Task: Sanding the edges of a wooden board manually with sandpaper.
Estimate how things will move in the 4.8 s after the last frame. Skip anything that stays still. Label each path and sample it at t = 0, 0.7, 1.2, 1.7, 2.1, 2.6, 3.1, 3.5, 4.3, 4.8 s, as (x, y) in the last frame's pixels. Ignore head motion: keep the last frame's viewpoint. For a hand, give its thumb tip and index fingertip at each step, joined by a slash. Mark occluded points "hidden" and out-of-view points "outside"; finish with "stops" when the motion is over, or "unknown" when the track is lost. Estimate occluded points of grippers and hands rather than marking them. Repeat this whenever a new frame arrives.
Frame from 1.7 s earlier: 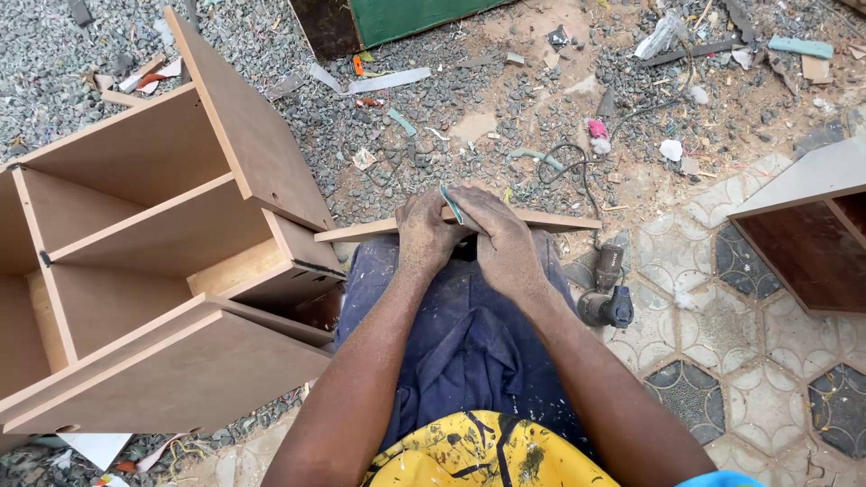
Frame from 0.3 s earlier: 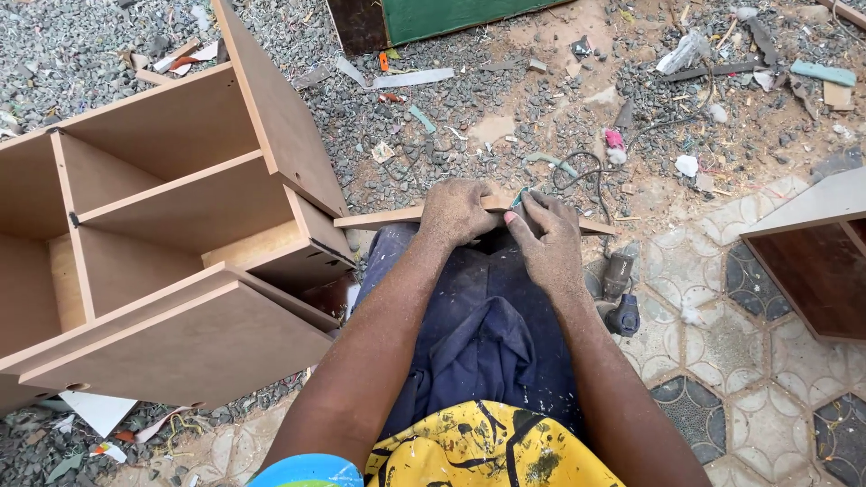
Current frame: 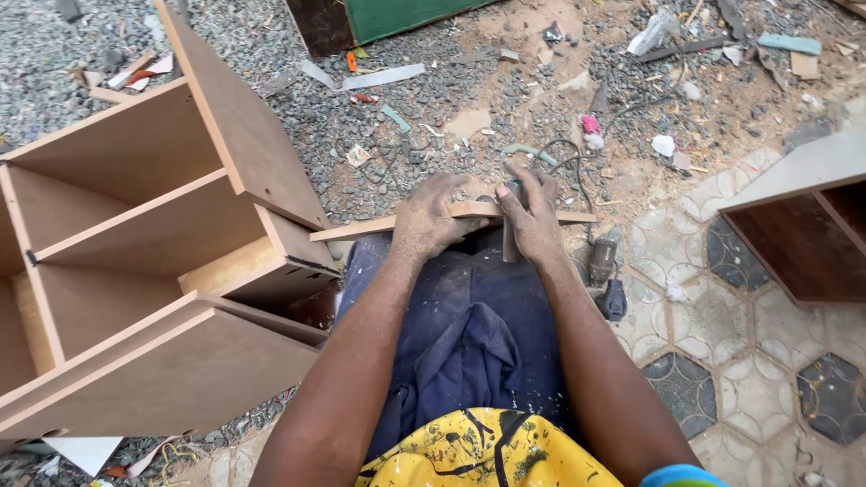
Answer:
MDF board with angled corner: (457, 212) (471, 227) (467, 229) (469, 221) (472, 220) (473, 217) (474, 217) (464, 216) (466, 224) (467, 224)
folded sandpaper: (511, 233) (502, 193) (471, 187) (482, 180) (484, 176) (502, 181) (526, 225) (486, 190) (508, 228) (515, 241)
left hand: (485, 226)/(468, 181) (481, 240)/(474, 227) (474, 225)/(459, 222) (481, 234)/(471, 222) (490, 233)/(476, 223) (483, 231)/(478, 221) (493, 223)/(454, 205) (471, 226)/(462, 218) (483, 239)/(435, 211) (478, 240)/(436, 223)
right hand: (498, 189)/(507, 164) (503, 157)/(494, 165) (472, 147)/(467, 154) (483, 149)/(477, 157) (489, 146)/(480, 155) (514, 156)/(498, 164) (506, 204)/(502, 204) (491, 179)/(493, 166) (449, 198)/(452, 202) (473, 184)/(478, 179)

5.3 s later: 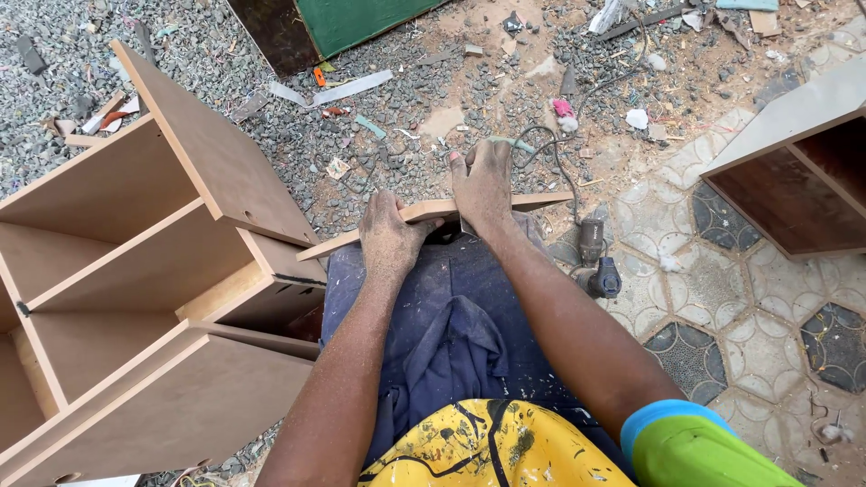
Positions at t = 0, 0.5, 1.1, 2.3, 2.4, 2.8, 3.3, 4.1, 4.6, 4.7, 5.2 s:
folded sandpaper: (471, 214) (433, 226) (463, 207) (451, 215) (479, 204) (481, 196) (480, 210) (485, 215) (419, 227) (446, 226) (493, 206)
left hand: (443, 225)/(402, 215) (423, 217)/(399, 217) (435, 225)/(398, 214) (448, 210)/(437, 186) (449, 223)/(439, 207) (450, 219)/(441, 210) (441, 217)/(438, 208) (445, 215)/(440, 207) (414, 215)/(412, 210) (436, 212)/(437, 217) (455, 218)/(444, 208)
right hand: (453, 157)/(469, 163) (413, 286)/(424, 203) (467, 243)/(464, 200) (460, 248)/(457, 205) (490, 230)/(490, 201) (488, 219)/(489, 200) (486, 228)/(486, 205) (479, 217)/(475, 199) (438, 233)/(424, 206) (457, 235)/(448, 209) (497, 227)/(490, 192)

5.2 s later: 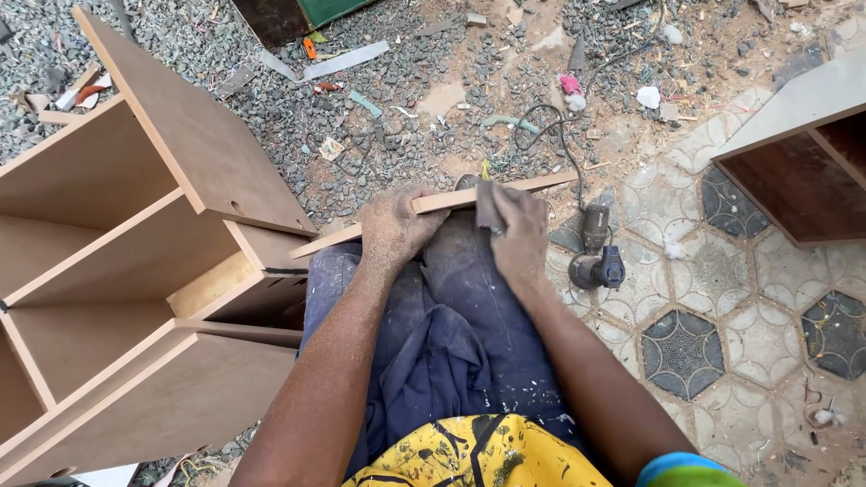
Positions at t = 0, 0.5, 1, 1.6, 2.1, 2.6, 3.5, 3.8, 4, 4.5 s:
MDF board with angled corner: (436, 203) (440, 215) (442, 207) (439, 206) (445, 214) (450, 216) (452, 209) (453, 210) (453, 213) (459, 207)
folded sandpaper: (489, 206) (511, 201) (454, 214) (468, 200) (480, 183) (513, 186) (471, 207) (459, 213) (528, 195) (492, 200)
left hand: (448, 220)/(436, 210) (449, 222)/(409, 160) (445, 221)/(436, 204) (436, 223)/(440, 205) (423, 218)/(454, 188) (438, 218)/(443, 216) (460, 147)/(454, 181) (459, 137)/(451, 162) (452, 142)/(445, 160) (455, 136)/(448, 147)
right hand: (493, 227)/(485, 191) (518, 211)/(487, 195) (469, 240)/(468, 186) (473, 213)/(485, 172) (490, 185)/(495, 162) (518, 175)/(529, 178) (476, 235)/(480, 207) (470, 241)/(472, 207) (535, 215)/(514, 193) (507, 243)/(500, 195)

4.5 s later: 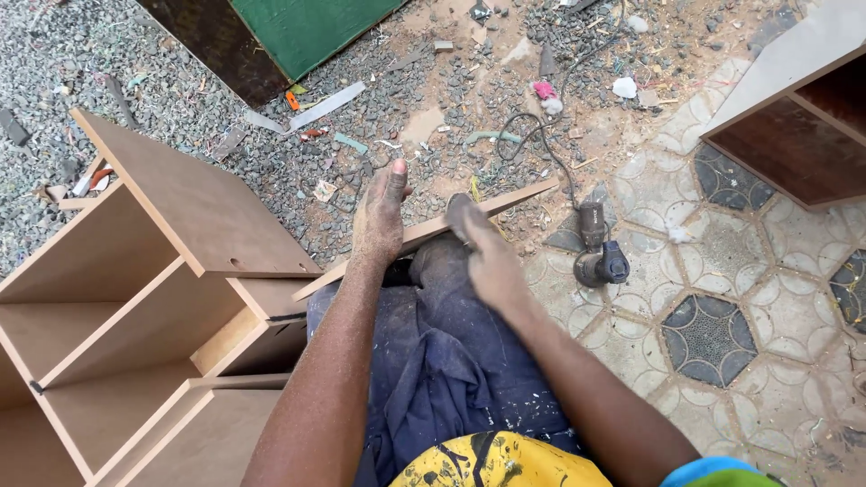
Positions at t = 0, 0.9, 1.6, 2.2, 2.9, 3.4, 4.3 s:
MDF board with angled corner: (425, 231) (427, 234) (427, 233) (428, 240) (424, 240) (413, 252) (417, 224)
folded sandpaper: (461, 216) (514, 204) (491, 217) (502, 213) (461, 223) (478, 223) (482, 173)
left hand: (404, 165)/(407, 173) (439, 213)/(432, 216) (413, 238)/(401, 244) (413, 241)/(406, 253) (409, 242)/(410, 247) (411, 271)/(402, 259) (353, 157)/(378, 190)
right hand: (484, 257)/(469, 210) (511, 216)/(511, 198) (490, 235)/(474, 210) (502, 243)/(484, 208) (478, 236)/(445, 220) (499, 237)/(464, 219) (455, 188)/(475, 159)

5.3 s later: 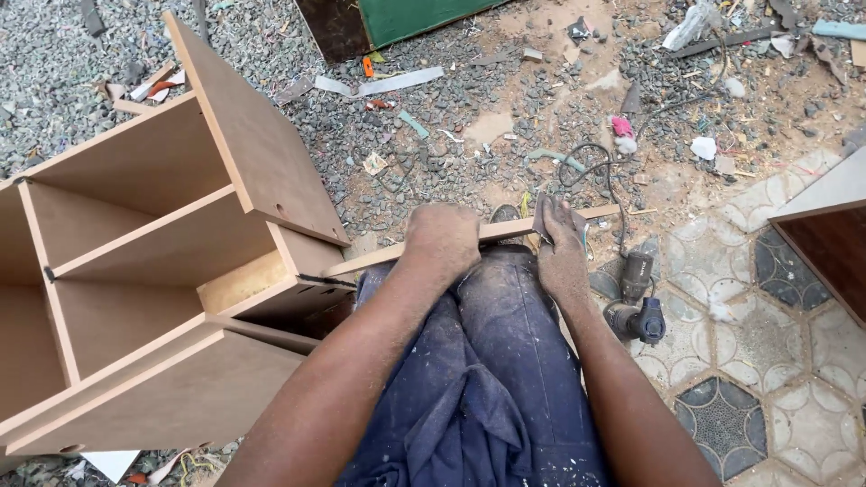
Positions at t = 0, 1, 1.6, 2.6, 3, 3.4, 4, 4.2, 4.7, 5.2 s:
MDF board with angled corner: (476, 235) (497, 233) (472, 243) (464, 244) (486, 238) (484, 243) (476, 240) stops
folded sandpaper: (545, 216) (572, 231) (556, 234) (571, 222) (575, 224) (558, 230) (541, 234) (565, 233) (553, 233) (541, 226)
left hand: (474, 251)/(461, 243) (466, 236)/(460, 247) (469, 235)/(463, 243) (465, 239)/(464, 246) (469, 238)/(464, 250) (471, 235)/(464, 245) (470, 236)/(469, 248) (468, 239)/(468, 251) (472, 238)/(475, 251) (477, 248)/(472, 249)
right hand: (543, 245)/(544, 202) (558, 260)/(546, 226) (539, 269)/(534, 224) (573, 255)/(558, 218) (574, 248)/(558, 215) (546, 248)/(552, 223) (536, 214)/(574, 213) (565, 204)/(592, 221) (551, 217)/(581, 219) (528, 210)/(554, 199)

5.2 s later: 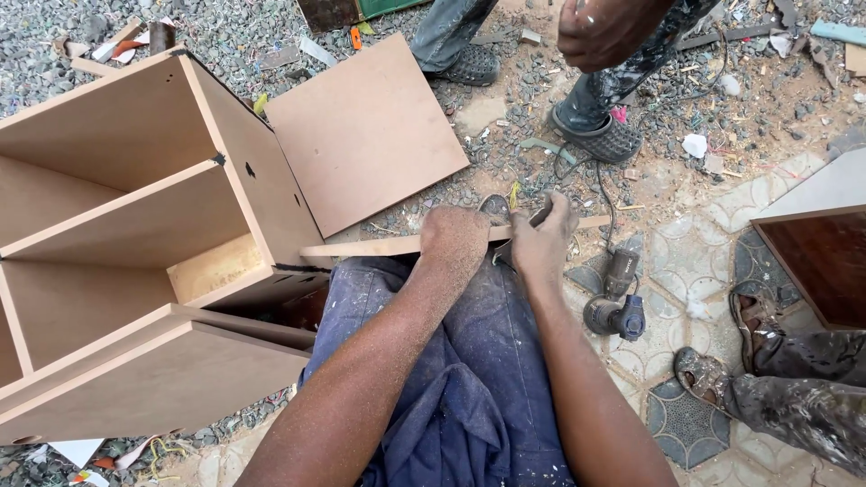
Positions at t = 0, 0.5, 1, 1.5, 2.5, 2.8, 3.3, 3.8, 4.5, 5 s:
MDF board with angled corner: (457, 238) (455, 242) (450, 244) (443, 252) (462, 372) (462, 372) (462, 372) (462, 372) (431, 247) (448, 242)
folded sandpaper: (528, 225) (554, 207) (565, 217) (546, 206) (512, 181) (429, 184) (388, 234) (475, 229) (540, 236) (553, 240)
rectangular MDF panel: (367, 134) (367, 134) (367, 134) (367, 134) (367, 134) (364, 108) (349, 120) (365, 115) (234, 130) (234, 130)
left hand: (462, 245)/(457, 246) (458, 235)/(459, 249) (459, 235)/(461, 248) (504, 245)/(471, 243) (467, 215)/(430, 181) (401, 148)/(390, 157) (365, 183)/(349, 180) (357, 168)/(345, 153) (468, 245)/(460, 251) (473, 265)/(460, 263)
right hand: (516, 207)/(542, 197) (530, 206)/(559, 189) (547, 212)/(579, 196) (541, 203)/(538, 197) (502, 167)/(519, 154) (420, 176)/(431, 162) (381, 227)/(394, 219) (472, 225)/(481, 219) (559, 258)/(536, 226) (553, 268)/(541, 236)

